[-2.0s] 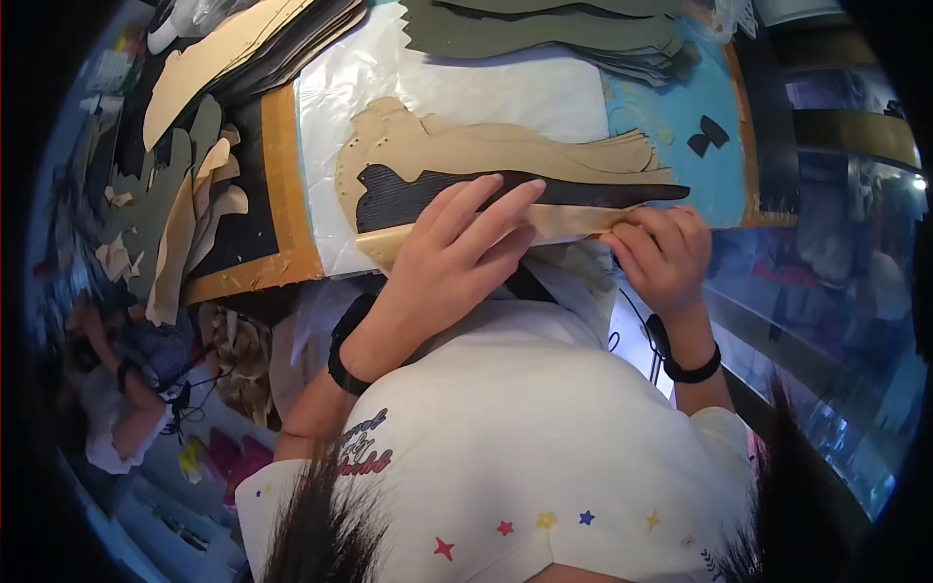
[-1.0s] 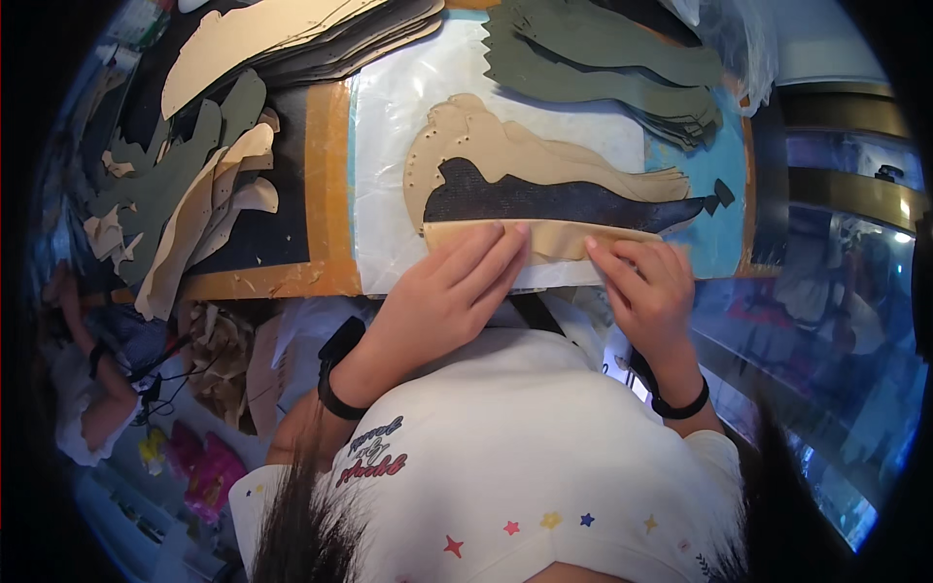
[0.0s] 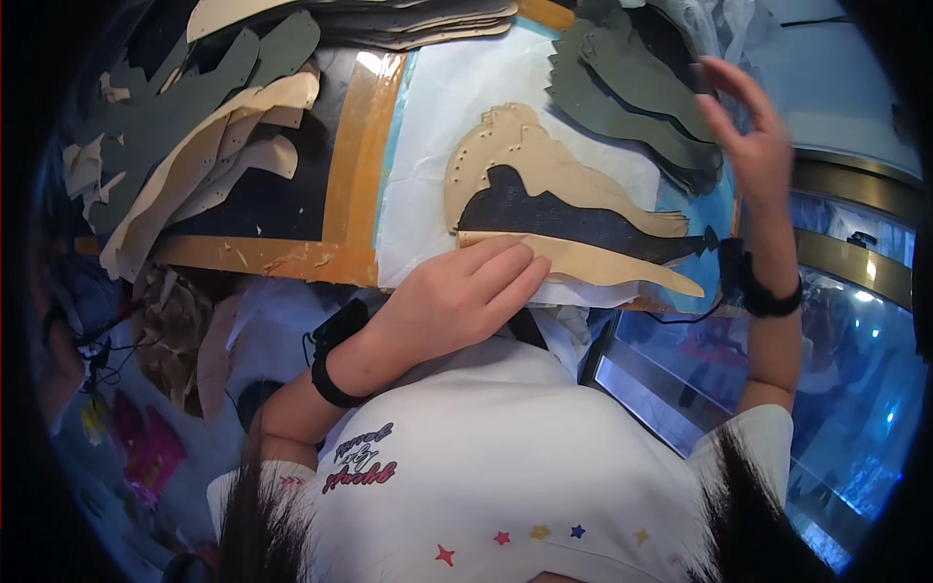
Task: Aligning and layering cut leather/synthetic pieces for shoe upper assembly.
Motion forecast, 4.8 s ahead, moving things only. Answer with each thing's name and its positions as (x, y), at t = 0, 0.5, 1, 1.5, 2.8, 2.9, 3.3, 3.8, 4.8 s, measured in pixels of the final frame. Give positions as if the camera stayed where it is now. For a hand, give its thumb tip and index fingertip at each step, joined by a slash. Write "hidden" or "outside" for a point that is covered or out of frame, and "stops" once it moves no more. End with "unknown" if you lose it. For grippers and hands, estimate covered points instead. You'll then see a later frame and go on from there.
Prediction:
black shoe piece with tan backing paper: (569, 238) (538, 243) (522, 233) (524, 236) (495, 209) (490, 206) (488, 205) (555, 246) (551, 232)
green wavy leather piece: (641, 80) (576, 222) (561, 218) (559, 219) (551, 214) (548, 215) (548, 215) (563, 225) (563, 208)
left hand: (508, 291)/(538, 260) (519, 282)/(520, 270) (519, 276)/(516, 262) (515, 281)/(514, 267) (492, 265)/(521, 230) (491, 265)/(521, 228) (485, 267)/(529, 225) (475, 270)/(537, 234) (473, 251)/(560, 238)
right hand: (700, 96)/(706, 60) (576, 254)/(568, 214) (554, 247)/(549, 203) (554, 244)/(550, 200) (551, 239)/(548, 198) (550, 239)/(546, 198) (552, 237)/(551, 193) (612, 254)/(622, 207) (619, 235)/(622, 208)

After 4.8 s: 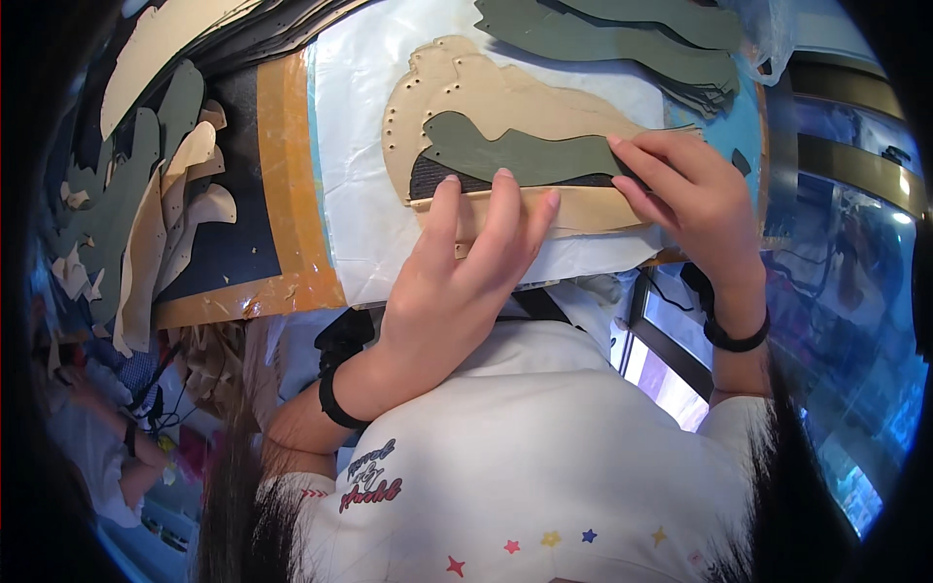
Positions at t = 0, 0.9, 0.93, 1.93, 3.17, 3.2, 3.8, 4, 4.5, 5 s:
black shoe piece with tan backing paper: (536, 192) (539, 195) (537, 195) (517, 192) (486, 202) (487, 200) (574, 217) (584, 216) (537, 206) (539, 203)
green wavy leather piece: (551, 157) (552, 158) (549, 158) (530, 161) (530, 168) (530, 168) (548, 171) (554, 168) stops
left hand: (450, 234)/(549, 197) (454, 243)/(542, 194) (454, 243)/(544, 194) (516, 243)/(559, 186) (559, 236)/(604, 191) (564, 238)/(604, 188) (529, 231)/(617, 212) (557, 231)/(621, 205) (599, 247)/(645, 221) (593, 246)/(643, 222)
right hand: (624, 178)/(620, 145) (619, 200)/(608, 145) (618, 201)/(609, 146) (597, 193)/(590, 150) (630, 226)/(636, 190) (631, 225)/(641, 191) (655, 236)/(662, 201) (655, 236)/(662, 202) (689, 199)/(703, 178) (679, 192)/(692, 178)

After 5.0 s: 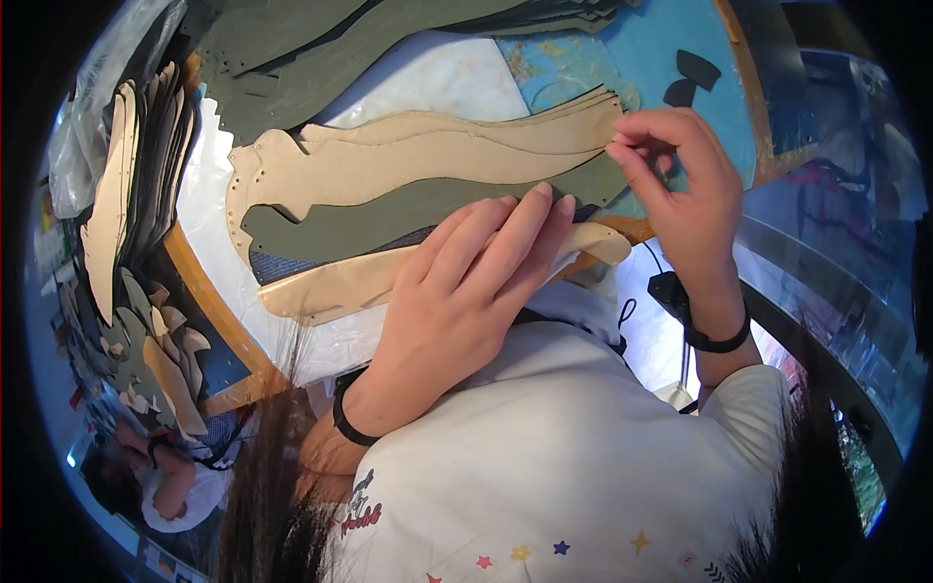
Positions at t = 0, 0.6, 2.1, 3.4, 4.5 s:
left hand: (508, 260)/(561, 211) (506, 263)/(557, 204) (538, 264)/(560, 239) (536, 280)/(574, 190) (540, 279)/(566, 194)
right hand: (613, 146)/(617, 122) (624, 151)/(640, 132) (579, 145)/(591, 127) (583, 146)/(601, 127) (577, 152)/(613, 98)

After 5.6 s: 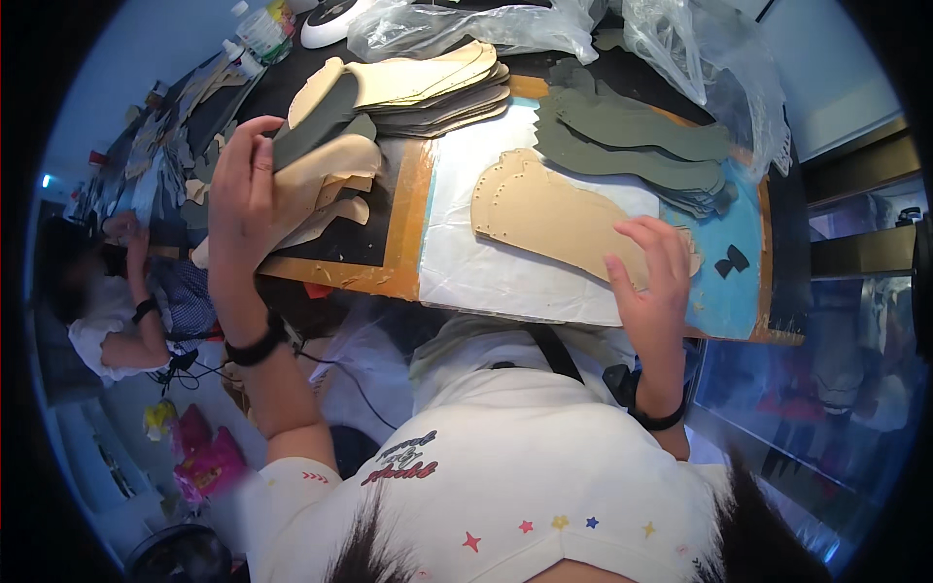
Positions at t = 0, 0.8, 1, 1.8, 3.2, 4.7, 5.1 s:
black shoe piece with tan backing paper: (306, 165) (277, 191) stops
green wavy leather piece: (302, 134) (280, 166) stops
black shoe piece with tan backing paper: (576, 226) (557, 266) (555, 267) (546, 258) (532, 253) (542, 254) (539, 248)
stack of tan-backed shoe pieces: (569, 222) (557, 260) (556, 260) (553, 239) (547, 206) stops
left hand: (264, 141)/(272, 125) (514, 253)/(522, 207) (504, 249)/(520, 212) (497, 258)/(520, 239) (517, 276)/(514, 230) (508, 260)/(518, 249) (515, 269)/(531, 231)
right hand: (603, 263)/(622, 227) (569, 312)/(592, 231) (566, 316)/(592, 231) (539, 269)/(566, 197) (537, 274)/(531, 265) (571, 278)/(577, 255) (562, 243)/(555, 232)

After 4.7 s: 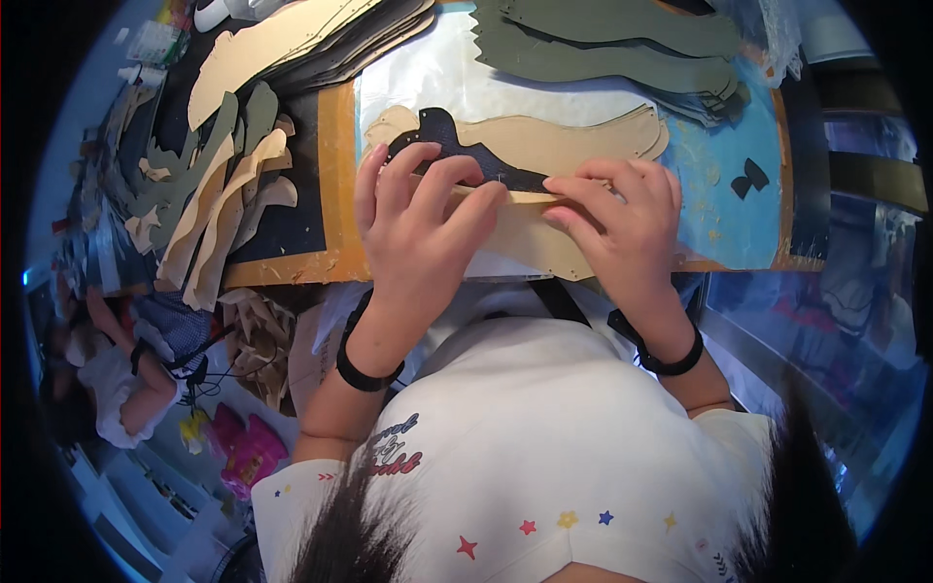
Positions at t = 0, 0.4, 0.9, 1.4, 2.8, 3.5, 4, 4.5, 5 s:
black shoe piece with tan backing paper: (518, 192) (511, 188) (512, 190) (540, 183) (528, 209) (538, 222) (526, 224) (514, 221) (526, 231)
green wavy leather piece: hidden hidden hidden hidden hidden hidden (591, 36) (591, 36) (575, 16)
left hand: (475, 206)/(484, 193) (486, 216)/(497, 169) (494, 221)/(496, 163) (503, 205)/(510, 176) (494, 249)/(519, 201) (499, 249)/(525, 209) (510, 257)/(512, 244) (440, 267)/(454, 246) (449, 281)/(461, 271)
right hand: (559, 216)/(562, 189) (540, 178)/(528, 166) (560, 227)/(542, 212) (578, 192)/(578, 172) (648, 251)/(640, 240) (624, 297)/(634, 293) (548, 283)/(537, 240) (552, 282)/(530, 247) (596, 52)/(586, 7)

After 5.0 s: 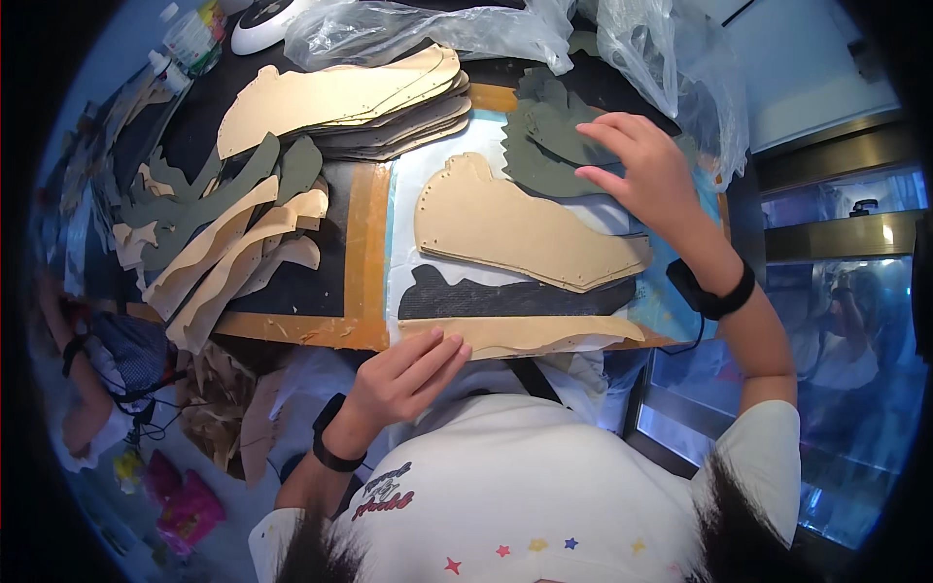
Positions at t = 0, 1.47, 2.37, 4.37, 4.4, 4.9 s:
black shoe piece with tan backing paper: (518, 315) (526, 331) (518, 332) (563, 326) (564, 326) (571, 320)
green wavy leather piece: (583, 143) (520, 300) (517, 299) (561, 294) (562, 294) (567, 281)
left hand: (447, 356)/(461, 346) (524, 368)/(526, 352) (522, 364)/(527, 355) (510, 340)/(552, 323) (511, 339)/(552, 322) (519, 339)/(555, 323)
right hand: (587, 168)/(586, 130) (538, 324)/(529, 298) (533, 328)/(525, 303) (597, 321)/(597, 294) (598, 321)/(596, 295) (610, 285)/(604, 263)

